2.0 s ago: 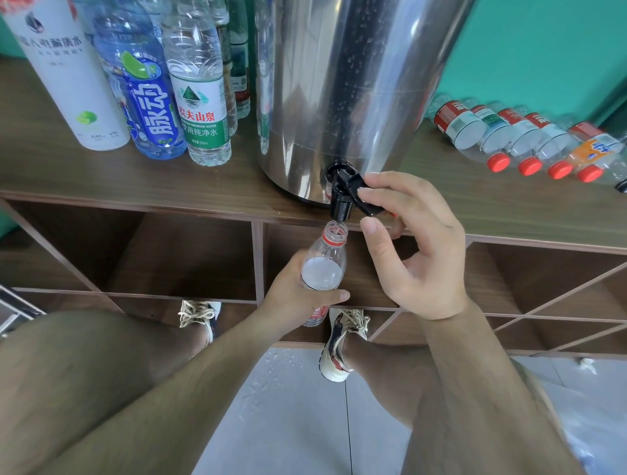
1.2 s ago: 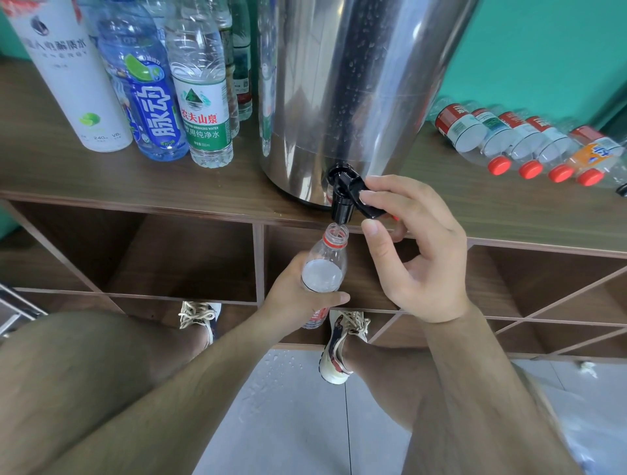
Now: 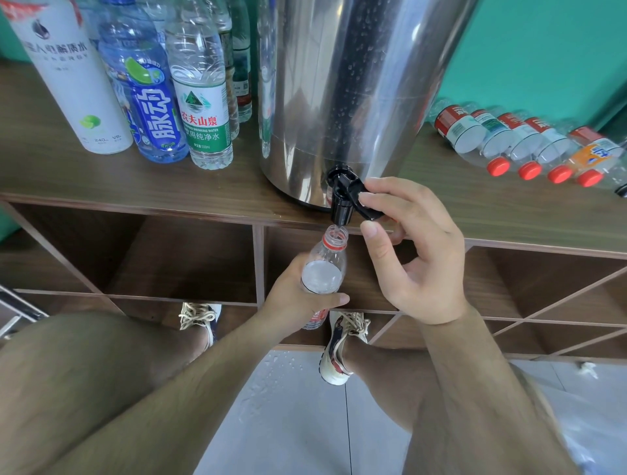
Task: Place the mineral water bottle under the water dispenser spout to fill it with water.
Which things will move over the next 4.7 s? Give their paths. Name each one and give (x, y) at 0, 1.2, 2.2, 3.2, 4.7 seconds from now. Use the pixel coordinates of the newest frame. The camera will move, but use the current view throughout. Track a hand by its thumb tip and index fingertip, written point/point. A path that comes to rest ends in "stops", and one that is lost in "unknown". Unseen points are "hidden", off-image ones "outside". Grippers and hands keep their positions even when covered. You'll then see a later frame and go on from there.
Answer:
right hand: (371, 222)/(365, 201) (370, 221)/(363, 199) (371, 220)/(362, 197) (381, 215)/(364, 195) (386, 213)/(366, 195)

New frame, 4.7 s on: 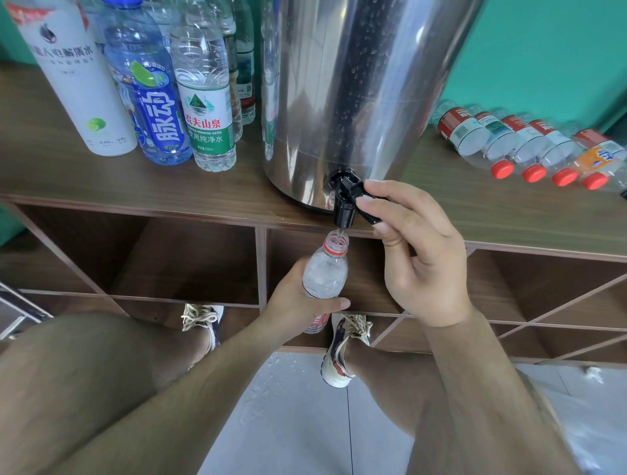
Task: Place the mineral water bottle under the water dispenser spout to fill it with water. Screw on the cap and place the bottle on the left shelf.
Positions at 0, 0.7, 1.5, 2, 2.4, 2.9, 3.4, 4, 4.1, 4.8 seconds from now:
clear water bottle with red and white label: (324, 280) (325, 280) (323, 280) (323, 279) (322, 277) (326, 277) (330, 279) (333, 289) stops
red bottle cap: hidden hidden hidden hidden hidden (404, 215) (374, 246) (371, 255) stops
black dispenser tap lever: (365, 202) (366, 202) (366, 202) (366, 197) (353, 162) stops
left hand: (348, 299)/(326, 258) (349, 300)/(327, 260) (348, 298)/(325, 259) (348, 297)/(325, 260) (347, 295)/(325, 257) (350, 298)/(327, 258) (353, 304)/(332, 262) (349, 315)/(333, 279) (350, 316)/(335, 282) (354, 317)/(339, 284)
right hand: (389, 216)/(369, 198) (389, 218)/(367, 198) (391, 217)/(367, 197) (394, 206)/(367, 196) (371, 161)/(364, 137) (395, 217)/(420, 202) (371, 263)/(371, 241) (375, 270)/(360, 246) (373, 271)/(359, 249) (366, 265)/(371, 258)

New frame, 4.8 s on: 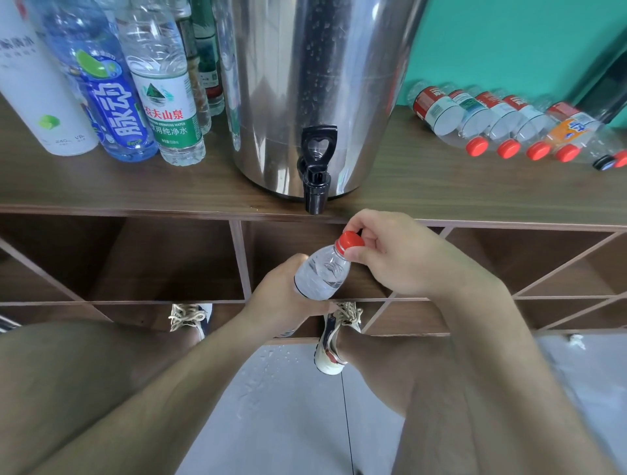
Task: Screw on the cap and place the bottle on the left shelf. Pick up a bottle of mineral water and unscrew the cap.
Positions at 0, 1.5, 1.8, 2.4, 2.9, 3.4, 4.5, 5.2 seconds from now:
clear water bottle with red and white label: (315, 280) (39, 127) (40, 113) outside outside stops
red bottle cap: (351, 242) outside outside outside outside stops
clear water bottle with red and white label: (442, 114) (442, 114) (442, 114) (442, 114) (442, 114) (442, 114) (484, 50) (167, 34)
red bottle cap: (477, 147) (477, 147) (477, 147) (477, 147) (477, 147) (477, 147) outside hidden
left hand: (337, 304)/(320, 273) (18, 134)/outside (27, 130)/outside outside (472, 99)/(504, 24) (464, 160)/(482, 129) (585, 98)/outside unknown
right hand: (344, 251)/(349, 243) outside outside outside (492, 74)/(493, 59) (477, 162)/(493, 148) outside unknown

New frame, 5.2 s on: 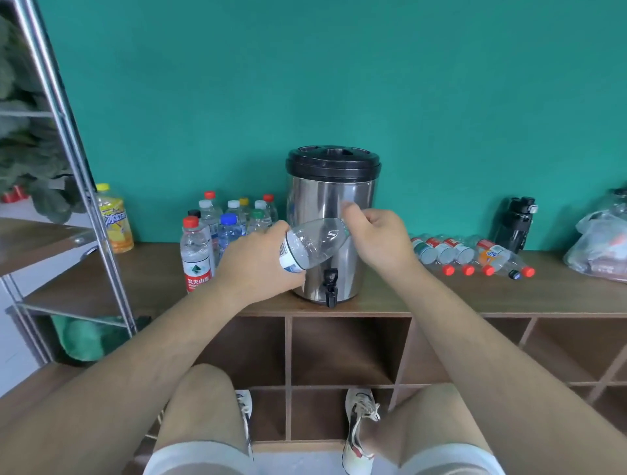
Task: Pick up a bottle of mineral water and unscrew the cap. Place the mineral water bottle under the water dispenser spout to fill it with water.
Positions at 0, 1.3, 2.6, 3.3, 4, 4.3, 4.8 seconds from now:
clear water bottle with red and white label: (289, 252) (323, 339) (328, 347) stops
red bottle cap: hidden (366, 276) hidden (355, 287) (350, 293) stops
black dispenser tap lever: (331, 276) (331, 276) (336, 298) (335, 299) (335, 299) (332, 292) (346, 292)
left hand: (302, 270)/(285, 246) (340, 354)/(330, 327) (344, 357)/(329, 335) stops
right hand: (345, 203)/(373, 235) (360, 285)/(362, 274) (335, 295)/(332, 293) (356, 295)/(353, 283) (364, 298)/(374, 290) (327, 293)/(337, 276) (340, 300)/(335, 281)

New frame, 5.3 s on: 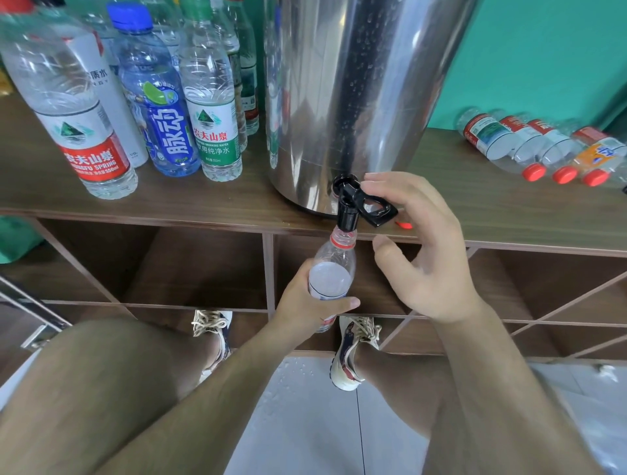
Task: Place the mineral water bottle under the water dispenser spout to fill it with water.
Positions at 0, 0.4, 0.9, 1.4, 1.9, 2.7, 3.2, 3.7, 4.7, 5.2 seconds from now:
right hand: (382, 238)/(368, 191) (381, 234)/(364, 199) (378, 225)/(365, 203) (381, 222)/(367, 203) (381, 220)/(364, 203) (386, 223)/(367, 207) (385, 221)/(367, 208) (386, 221)/(369, 207) (401, 219)/(374, 205) (394, 225)/(373, 208)

